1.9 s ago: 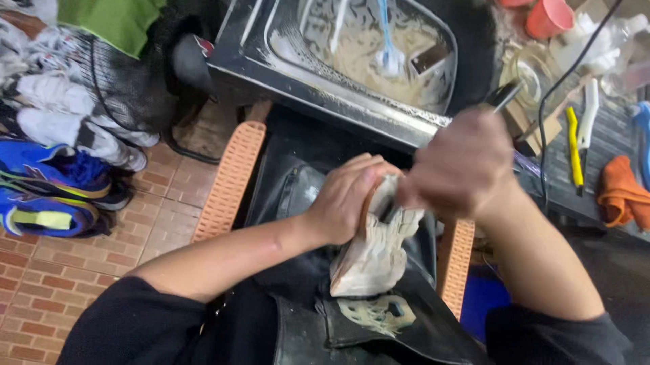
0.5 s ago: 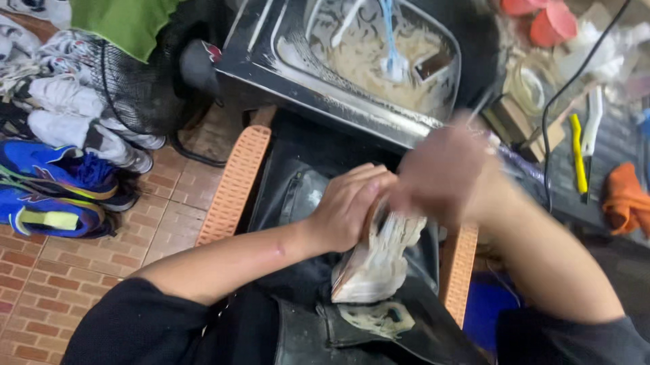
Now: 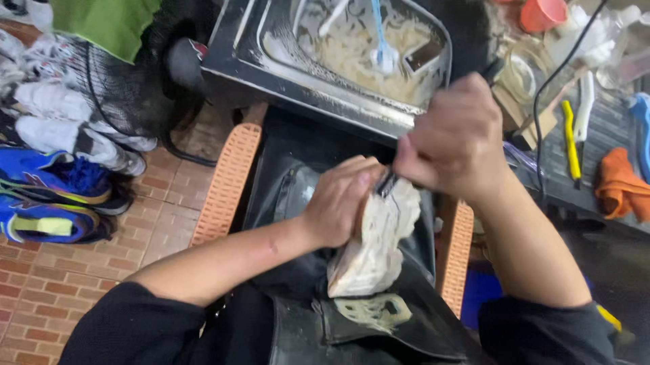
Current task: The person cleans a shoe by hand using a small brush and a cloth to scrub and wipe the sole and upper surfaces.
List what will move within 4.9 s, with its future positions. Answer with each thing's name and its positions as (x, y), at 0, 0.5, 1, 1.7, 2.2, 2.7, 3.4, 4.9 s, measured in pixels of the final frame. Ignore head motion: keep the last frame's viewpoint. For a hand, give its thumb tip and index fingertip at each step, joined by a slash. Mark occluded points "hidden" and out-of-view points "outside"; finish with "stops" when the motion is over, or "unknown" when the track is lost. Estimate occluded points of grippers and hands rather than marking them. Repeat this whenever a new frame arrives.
grey and white sneaker: (374, 241) (371, 246) (345, 226) (361, 245) (349, 239) (346, 236) (351, 237) (370, 243)
small black brush: (442, 127) (476, 113) (427, 177) hidden hidden hidden hidden (412, 251)
left hand: (365, 181)/(388, 189) (366, 192)/(391, 190) (330, 167)/(351, 168) (337, 181)/(365, 180) (319, 181)/(345, 177) (316, 176)/(342, 175) (319, 181)/(345, 179) (354, 201)/(381, 183)
right hand: (388, 172)/(425, 172) (454, 118)/(467, 153) (434, 188)/(427, 157) (393, 226)/(375, 189) (373, 224)/(357, 189) (375, 232)/(362, 198) (387, 258)/(371, 226) (400, 261)/(412, 246)

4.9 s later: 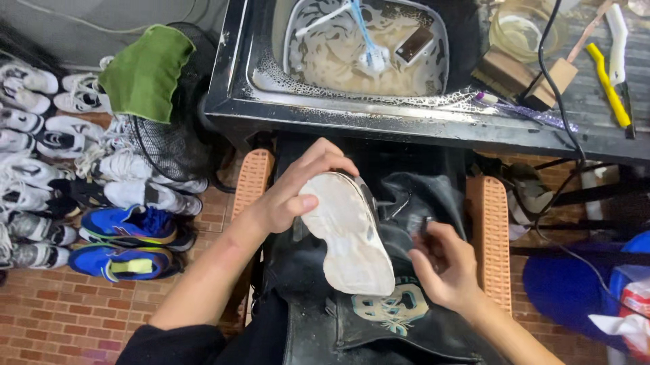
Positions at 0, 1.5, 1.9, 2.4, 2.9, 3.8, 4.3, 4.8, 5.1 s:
grey and white sneaker: (348, 233) (370, 243) (366, 247) (368, 245) (372, 247) (370, 247) (371, 251) (370, 251) (363, 260)
small black brush: (427, 238) (444, 143) (419, 180) (438, 164) (455, 143) (430, 136) (427, 148) (422, 174) (406, 195)
left hand: (315, 197)/(357, 176) (348, 175)/(374, 186) (354, 174)/(377, 184) (352, 176)/(373, 185) (356, 178)/(385, 181) (353, 180)/(387, 182) (351, 183)/(386, 185) stops
right hand: (415, 250)/(425, 233) (415, 178)/(421, 179) (387, 202)/(416, 197) (404, 181)/(435, 198) (417, 156)/(450, 173) (402, 147)/(435, 166) (390, 172)/(431, 192) (382, 195)/(425, 208) (392, 170)/(436, 175)

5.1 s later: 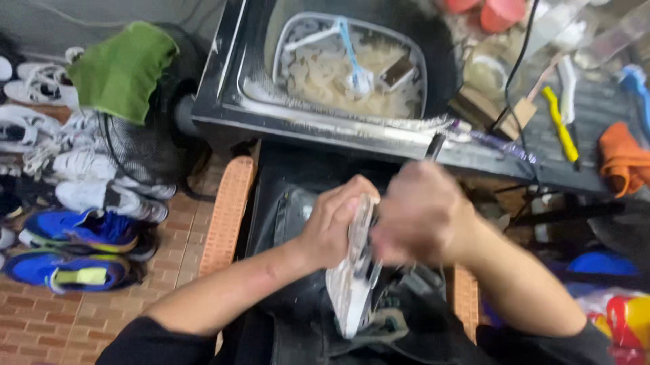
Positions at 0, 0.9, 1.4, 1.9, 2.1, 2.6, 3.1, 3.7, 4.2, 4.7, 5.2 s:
grey and white sneaker: (355, 270) (365, 268) (368, 254) (365, 257) (363, 254) (344, 224) (342, 226) (356, 232) (349, 253) (347, 258) (366, 237)
small black brush: (406, 208) (412, 196) (437, 156) (453, 126) (451, 109) (466, 142) stops
orange cloth: (624, 159) (624, 159) (624, 159) (624, 159) (624, 159) (624, 159) (624, 159) (607, 169) (382, 183) (404, 223) (440, 227)
left hand: (353, 192)/(379, 200) (358, 191)/(383, 196) (355, 188)/(378, 198) (351, 182)/(377, 193) (348, 179)/(375, 191) (318, 155)/(346, 161) (337, 175)/(342, 169) (328, 175)/(351, 179) (335, 180)/(348, 180) (348, 180)/(353, 183) (331, 176)/(358, 180)
right hand: (391, 183)/(429, 190) (391, 168)/(421, 187) (396, 153)/(434, 186) (404, 130)/(437, 153) (403, 107)/(417, 135) (463, 143)/(462, 133) (597, 122)/(597, 110) (618, 136)/(616, 155) (365, 218)/(339, 181) (377, 260)/(352, 223) (477, 239)/(456, 208)

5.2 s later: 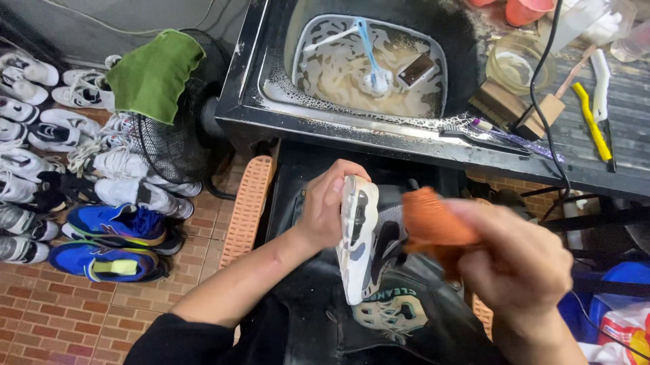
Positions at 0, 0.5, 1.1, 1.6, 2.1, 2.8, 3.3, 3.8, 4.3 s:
grey and white sneaker: (370, 237) (364, 231) (345, 230) (357, 227) (358, 225) (351, 231) (350, 234) (368, 238) (349, 231)
orange cloth: (439, 227) (503, 198) (371, 217) (495, 236) (399, 259) (374, 206) (388, 288) (464, 243) (413, 214)
left hand: (336, 178)/(364, 182) (327, 176)/(356, 180) (322, 176)/(346, 179) (321, 171)/(345, 175) (321, 169)/(344, 173) (318, 173)/(345, 176) (313, 193)/(346, 184) (354, 281)/(369, 171) (294, 239)/(362, 176)
right hand: (481, 241)/(457, 209) (546, 215)/(538, 171) (348, 238)/(348, 215) (528, 251)/(520, 226) (407, 259)/(390, 228) (391, 202)/(387, 171) (412, 281)/(403, 268) (508, 240)/(529, 237) (505, 212)/(513, 185)

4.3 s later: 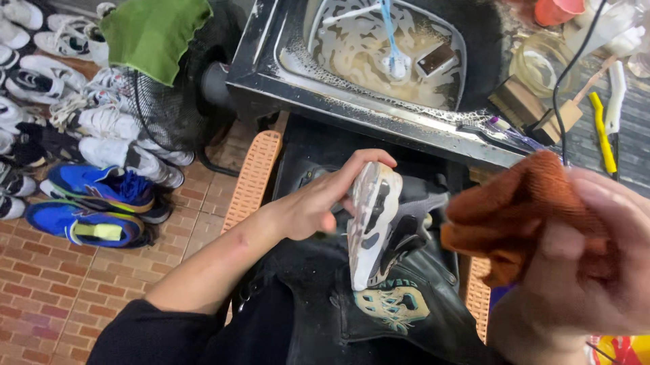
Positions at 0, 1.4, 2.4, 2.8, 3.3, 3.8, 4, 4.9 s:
grey and white sneaker: (380, 223) (385, 207) (377, 217) (379, 224) (389, 226) (380, 238) stops
orange cloth: (518, 218) (360, 238) (396, 289) (607, 235) (542, 221) (474, 213) (407, 203) (408, 205)
left hand: (330, 228)/(391, 166) (373, 184)/(379, 164) (330, 210)/(375, 160) (393, 244)/(370, 146) (380, 220)/(379, 148) (371, 204)/(385, 169) (374, 207)/(387, 171) (375, 206)/(384, 166)
right hand: (568, 221)/(578, 193) (360, 281)/(335, 245) (444, 315)/(421, 271) (545, 238)/(548, 215) (555, 215)/(582, 210) (411, 237)/(396, 214) (400, 213)/(407, 201) (404, 214)/(403, 200)

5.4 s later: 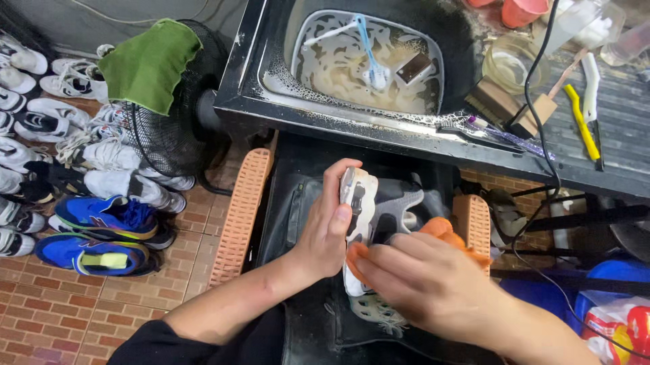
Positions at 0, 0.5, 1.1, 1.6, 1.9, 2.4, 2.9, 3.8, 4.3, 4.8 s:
grey and white sneaker: (370, 223) (373, 228) (362, 207) (372, 248) (366, 242) (360, 250) (363, 242) (355, 254) (362, 246) (358, 214)
orange cloth: (421, 243) (543, 193) (382, 269) (491, 160) (545, 106) (388, 197) (451, 178) (390, 205) (479, 135) (457, 260)
left hand: (344, 205)/(357, 168) (350, 185)/(365, 164) (353, 181)/(379, 171) (361, 182)/(381, 180) (357, 179)/(367, 179) (366, 193)/(384, 173) (357, 180)/(363, 175) (361, 188)/(364, 188) (338, 204)/(365, 172) (330, 187)/(339, 153)
right hand: (375, 284)/(359, 263) (535, 233)/(555, 228) (439, 292)/(413, 275) unknown

